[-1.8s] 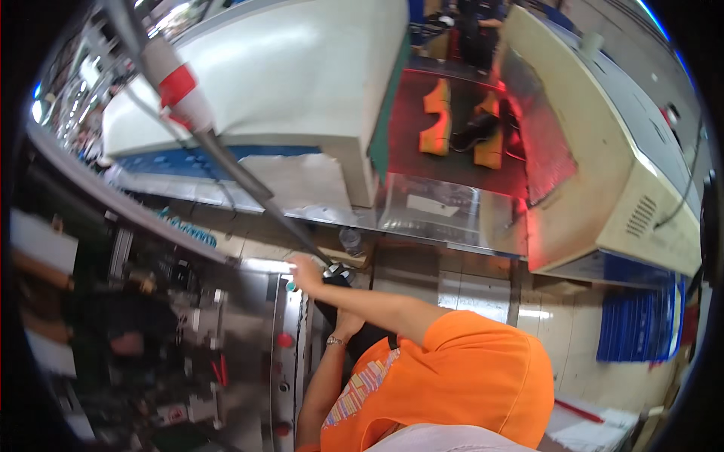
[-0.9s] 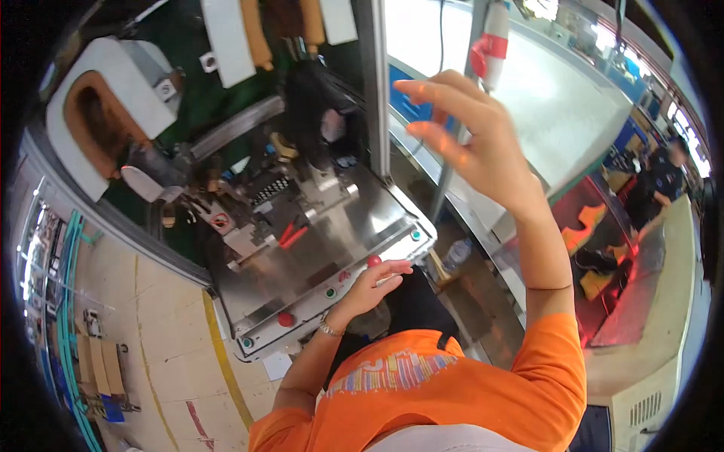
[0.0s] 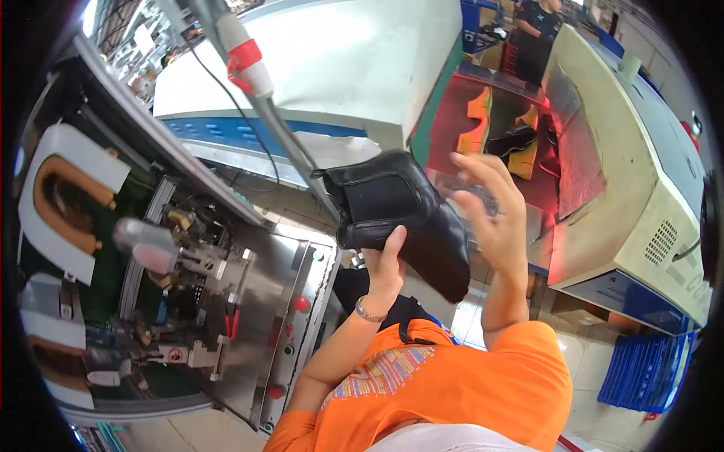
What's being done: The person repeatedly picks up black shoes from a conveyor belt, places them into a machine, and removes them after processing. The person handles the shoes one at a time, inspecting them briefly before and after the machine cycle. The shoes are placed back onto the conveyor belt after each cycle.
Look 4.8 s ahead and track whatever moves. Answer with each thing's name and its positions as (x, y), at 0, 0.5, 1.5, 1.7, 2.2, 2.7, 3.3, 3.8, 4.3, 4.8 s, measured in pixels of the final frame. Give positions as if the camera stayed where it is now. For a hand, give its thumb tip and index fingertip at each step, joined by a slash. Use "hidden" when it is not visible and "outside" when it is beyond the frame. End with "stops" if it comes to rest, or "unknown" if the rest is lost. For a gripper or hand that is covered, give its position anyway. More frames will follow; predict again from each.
black leather boot upper: (405, 215) (467, 243) (477, 201) (468, 190) (439, 174) (392, 109) hidden hidden hidden hidden
left hand: (401, 230)/(386, 212) (441, 235)/(426, 223) (406, 108)/(399, 76) (398, 104)/(390, 74) (394, 95)/(384, 67) (389, 95)/(384, 66) (387, 101)/(384, 73) (404, 119)/(398, 82) (404, 120)/(403, 83) (394, 119)/(398, 83)
right hand: (453, 204)/(455, 170) (483, 237)/(487, 232) (483, 210)/(490, 201) (472, 196)/(479, 187) (460, 178)/(464, 165) (417, 99)/(429, 105) (428, 121)/(428, 114) (450, 240)/(454, 224) (475, 261)/(482, 237) (472, 259)/(479, 233)

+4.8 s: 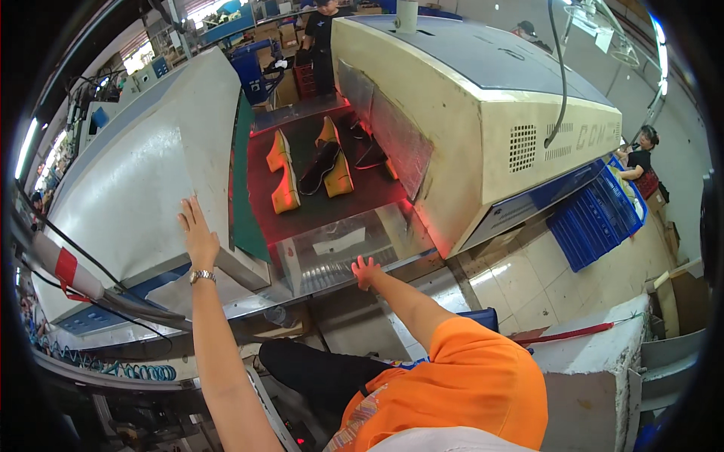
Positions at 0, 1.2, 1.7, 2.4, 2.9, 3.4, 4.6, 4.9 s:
left hand: (210, 232)/(193, 198) (265, 358)/(263, 354) (257, 361)/(254, 351) stops

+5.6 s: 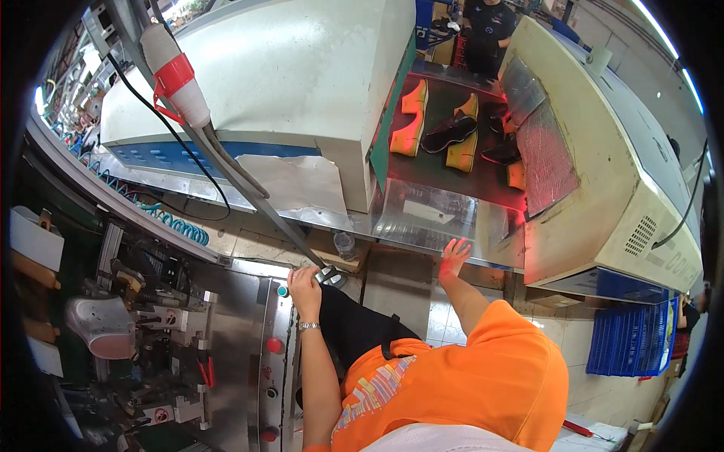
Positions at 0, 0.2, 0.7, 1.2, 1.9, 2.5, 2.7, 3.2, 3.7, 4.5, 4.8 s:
black leather boot upper: hidden hidden hidden (441, 205) (436, 229) (198, 360) (103, 316) (103, 322) (106, 318) (104, 321) (104, 325)
left hand: (311, 278)/(316, 270) (311, 277)/(316, 269) (310, 274)/(315, 268) (308, 281)/(315, 272) (329, 290)/(327, 270) (153, 381)/(146, 375) (82, 347)/(82, 340) (161, 373)/(123, 370) (194, 344)/(150, 331) (193, 348)/(155, 331) (197, 354)/(157, 332)

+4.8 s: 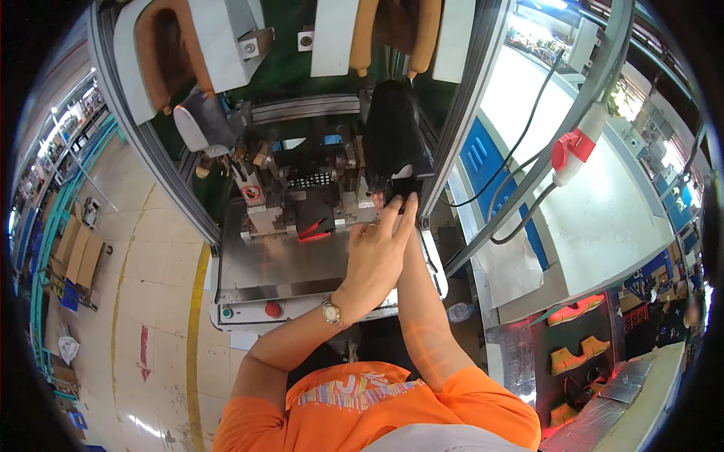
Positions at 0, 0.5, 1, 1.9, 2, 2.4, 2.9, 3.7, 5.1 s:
left hand: (392, 241)/(411, 200) (392, 332)/(405, 317) (373, 305)/(379, 292) (364, 300)/(368, 288) stops
right hand: (387, 187)/(379, 174) (446, 265)/(455, 257) (430, 287)/(444, 267) (444, 271)/(438, 278) stops

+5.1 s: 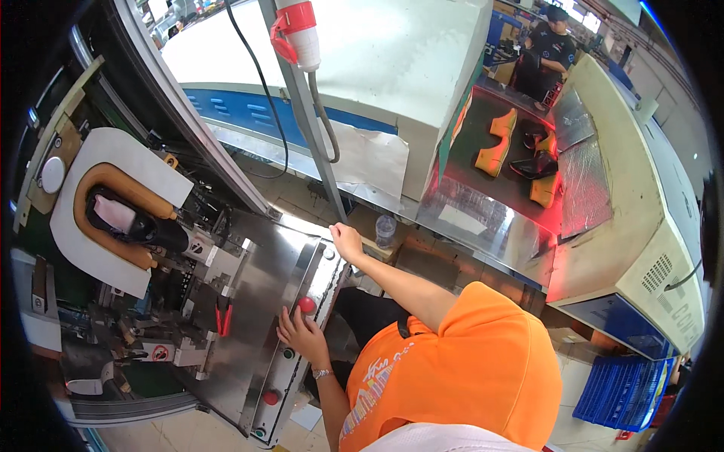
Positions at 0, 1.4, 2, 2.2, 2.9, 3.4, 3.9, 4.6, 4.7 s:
black leather boot upper: hidden hidden hidden hidden (484, 137) (487, 147) (484, 172) (457, 184) (358, 287)
left hand: (305, 319)/(297, 309) (306, 319)/(297, 308) (305, 319)/(298, 309) (305, 319)/(297, 309) (303, 319)/(296, 310) (300, 325)/(293, 316) (299, 328)/(292, 320) (355, 279)/(345, 263) (344, 282)/(348, 268)
right hand: (331, 227)/(335, 233) (332, 226)/(335, 231) (331, 226)/(335, 231) (332, 226)/(336, 233) (356, 224)/(356, 225) (493, 159)/(501, 154) (499, 177)/(501, 181) (497, 180)/(506, 179) (421, 242)/(434, 232)

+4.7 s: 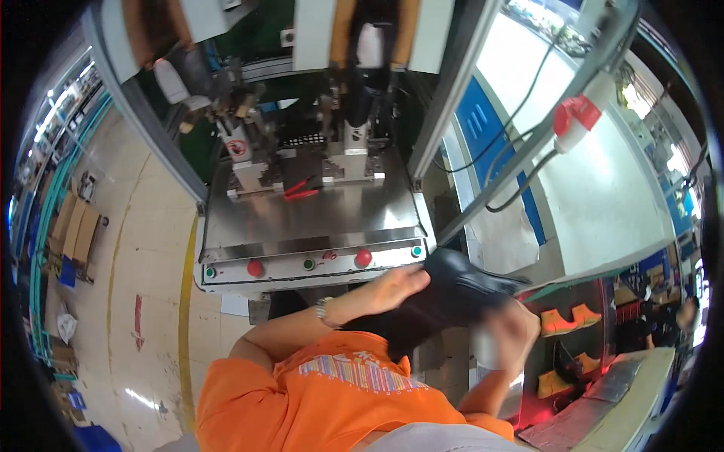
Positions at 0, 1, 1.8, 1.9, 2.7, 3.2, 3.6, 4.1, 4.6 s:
black leather boot upper: (458, 292) (213, 191) (249, 75) (248, 79) (202, 97) (208, 87) (215, 81) (216, 76) (211, 70)
left hand: (427, 278)/(433, 275) (174, 172)/(177, 180) (200, 62)/(205, 58) (206, 63)/(212, 60) (179, 116)/(176, 102) (188, 117)/(190, 107) (204, 124)/(205, 109) (211, 126)/(209, 110) (209, 136)/(207, 115)
right hand: (490, 319)/(504, 323) (230, 122)/(232, 121) (263, 28)/(260, 26) (260, 28)/(258, 28) (256, 136)/(251, 146) (255, 128)/(252, 137) (263, 116)/(263, 125) (267, 120)/(264, 125) (261, 139)/(264, 129)

